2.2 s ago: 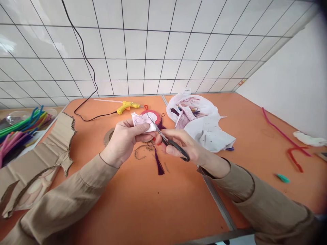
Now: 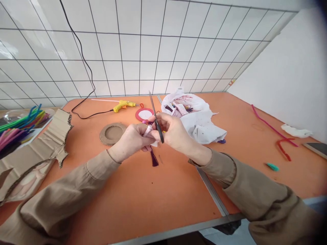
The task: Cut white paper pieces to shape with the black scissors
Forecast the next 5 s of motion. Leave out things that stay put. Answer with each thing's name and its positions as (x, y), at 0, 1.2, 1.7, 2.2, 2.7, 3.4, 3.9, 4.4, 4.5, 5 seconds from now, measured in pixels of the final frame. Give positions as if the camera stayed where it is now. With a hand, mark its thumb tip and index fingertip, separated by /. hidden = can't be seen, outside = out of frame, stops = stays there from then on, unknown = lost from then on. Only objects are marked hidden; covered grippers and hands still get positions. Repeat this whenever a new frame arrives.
black-handled scissors: (157, 122) (159, 119) (163, 115) (160, 117) (160, 118) (160, 118) (162, 132) (162, 116) (161, 116) (160, 117)
small folded white paper piece: (150, 134) (153, 138) (154, 133) (153, 134) (153, 135) (151, 132) (150, 129) (148, 118) (149, 119) (147, 122)
left hand: (157, 141)/(156, 142) (157, 134)/(153, 140) (156, 135)/(154, 138) (156, 132)/(151, 140) (158, 132)/(150, 138) (154, 121)/(148, 137) (154, 126)/(151, 137) (154, 121)/(151, 131) (154, 121)/(153, 131) (156, 132)/(154, 129)
right hand: (151, 135)/(147, 122) (154, 131)/(153, 121) (157, 127)/(157, 117) (155, 132)/(154, 120) (154, 133)/(153, 120) (153, 132)/(152, 120) (154, 134)/(149, 131) (151, 127)/(155, 116) (150, 130)/(152, 118) (152, 130)/(153, 119)

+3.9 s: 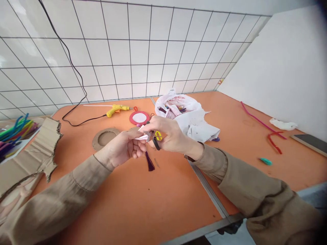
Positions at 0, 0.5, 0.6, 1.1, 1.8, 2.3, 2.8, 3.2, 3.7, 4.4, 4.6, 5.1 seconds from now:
black-handled scissors: (155, 136) (154, 120) (153, 120) (152, 121) (149, 136) (151, 148) (157, 150) (158, 157) stops
small folded white paper piece: (143, 134) (140, 122) (141, 123) (140, 127) (128, 141) (134, 151) (125, 148) (128, 139) (130, 141) (131, 143) stops
left hand: (147, 130)/(144, 142) (145, 125)/(144, 135) (146, 126)/(146, 135) (149, 136)/(147, 133) (139, 146)/(134, 145) (148, 159)/(143, 157) (140, 153)/(136, 151) (142, 142)/(137, 142) (143, 146)/(141, 145) (143, 147)/(140, 148) (144, 150)/(141, 150) (145, 149)/(140, 153)
right hand: (147, 138)/(141, 136) (143, 132)/(147, 119) (142, 135)/(145, 122) (144, 135)/(145, 123) (142, 151)/(144, 139) (143, 165)/(143, 151) (154, 166)/(149, 154) (153, 174)/(148, 163) (153, 175)/(148, 165) (155, 176)/(147, 167) (154, 177)/(149, 168) (154, 176)/(153, 171)

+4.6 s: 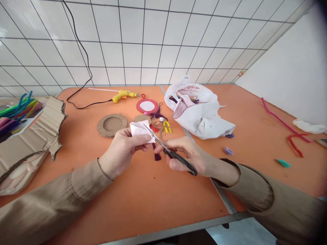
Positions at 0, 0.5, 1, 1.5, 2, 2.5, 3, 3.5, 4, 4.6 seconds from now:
black-handled scissors: (167, 149) (167, 148) (167, 150) (166, 151) (165, 151) (165, 150) (166, 151) (169, 142) (154, 165) (160, 155)
small folded white paper piece: (142, 130) (142, 130) (142, 131) (143, 132) (143, 133) (144, 134) (144, 134) (141, 131) (133, 124) (142, 134)
left hand: (154, 137)/(150, 138) (155, 137)/(149, 141) (155, 138)/(150, 140) (155, 139)/(149, 142) (156, 140)/(150, 144) (156, 140)/(151, 145) (156, 142)/(151, 146) (155, 138)/(149, 140) (146, 127)/(141, 129) (157, 142)/(153, 145)
right hand: (165, 167)/(157, 157) (165, 166)/(161, 160) (165, 168)/(161, 162) (164, 170)/(161, 162) (163, 170)/(161, 162) (163, 167)/(163, 162) (167, 169)/(160, 162) (169, 158)/(158, 149) (150, 183)/(154, 162) (150, 168)/(157, 153)

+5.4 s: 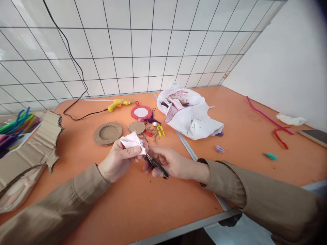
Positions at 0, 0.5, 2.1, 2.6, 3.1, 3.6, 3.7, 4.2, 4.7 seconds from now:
black-handled scissors: (151, 161) (150, 160) (141, 174) (140, 178) (142, 179) stops
small folded white paper piece: (132, 142) (133, 143) hidden (138, 155) stops
right hand: (150, 178)/(142, 162) (145, 176)/(143, 165) (153, 171)/(145, 166) (150, 174)/(143, 171) (155, 179)/(145, 175) (155, 181)/(150, 184) (155, 181)/(151, 184) (156, 182)/(153, 185) (155, 183)/(143, 177)

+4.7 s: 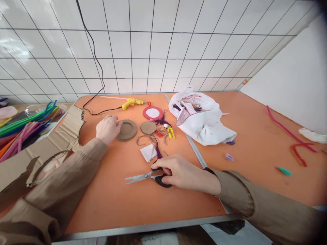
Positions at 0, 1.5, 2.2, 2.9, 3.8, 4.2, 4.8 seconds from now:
black-handled scissors: (151, 176) (148, 167) (150, 165) stops
small folded white paper piece: (149, 152) (152, 118) (162, 112) (167, 110) (158, 111) (159, 112) (158, 115)
left hand: (121, 122)/(119, 124) (151, 121)/(144, 124) (156, 107)/(156, 121) (159, 120)/(154, 127) (163, 118)/(160, 123) (164, 119)/(161, 125) (163, 116)/(160, 120)
right hand: (163, 179)/(153, 172) (155, 168)/(151, 166) (162, 112)/(162, 116) (167, 115)/(168, 116) (165, 120)/(167, 122) (163, 118)/(167, 122) (164, 122)/(169, 125)

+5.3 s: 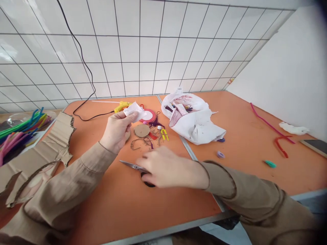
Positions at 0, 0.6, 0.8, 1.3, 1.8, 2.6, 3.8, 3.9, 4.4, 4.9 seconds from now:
black-handled scissors: (141, 169) (138, 173) (145, 170) (162, 114) (170, 108) (161, 113) (159, 123) stops
small folded white paper piece: (134, 111) (138, 113) (136, 110) (137, 112) (145, 118) (138, 114) (133, 109) (133, 109) (134, 110) (135, 111)
left hand: (140, 113)/(135, 117) (141, 114)/(142, 115) (137, 112)/(139, 112) (142, 112)/(140, 112) (152, 120)/(154, 119) (149, 116)/(148, 109) (145, 112)/(138, 114) (144, 112)/(138, 113) (145, 113)/(140, 115) (146, 114)/(141, 117)
right hand: (145, 171)/(146, 169) (152, 176)/(147, 176) (158, 170)/(156, 176) (164, 126)/(154, 117) (152, 123)/(160, 109) (153, 130)/(151, 115) (155, 131)/(149, 129) (154, 132)/(149, 130) (155, 135)/(152, 131) (155, 135)/(154, 133)

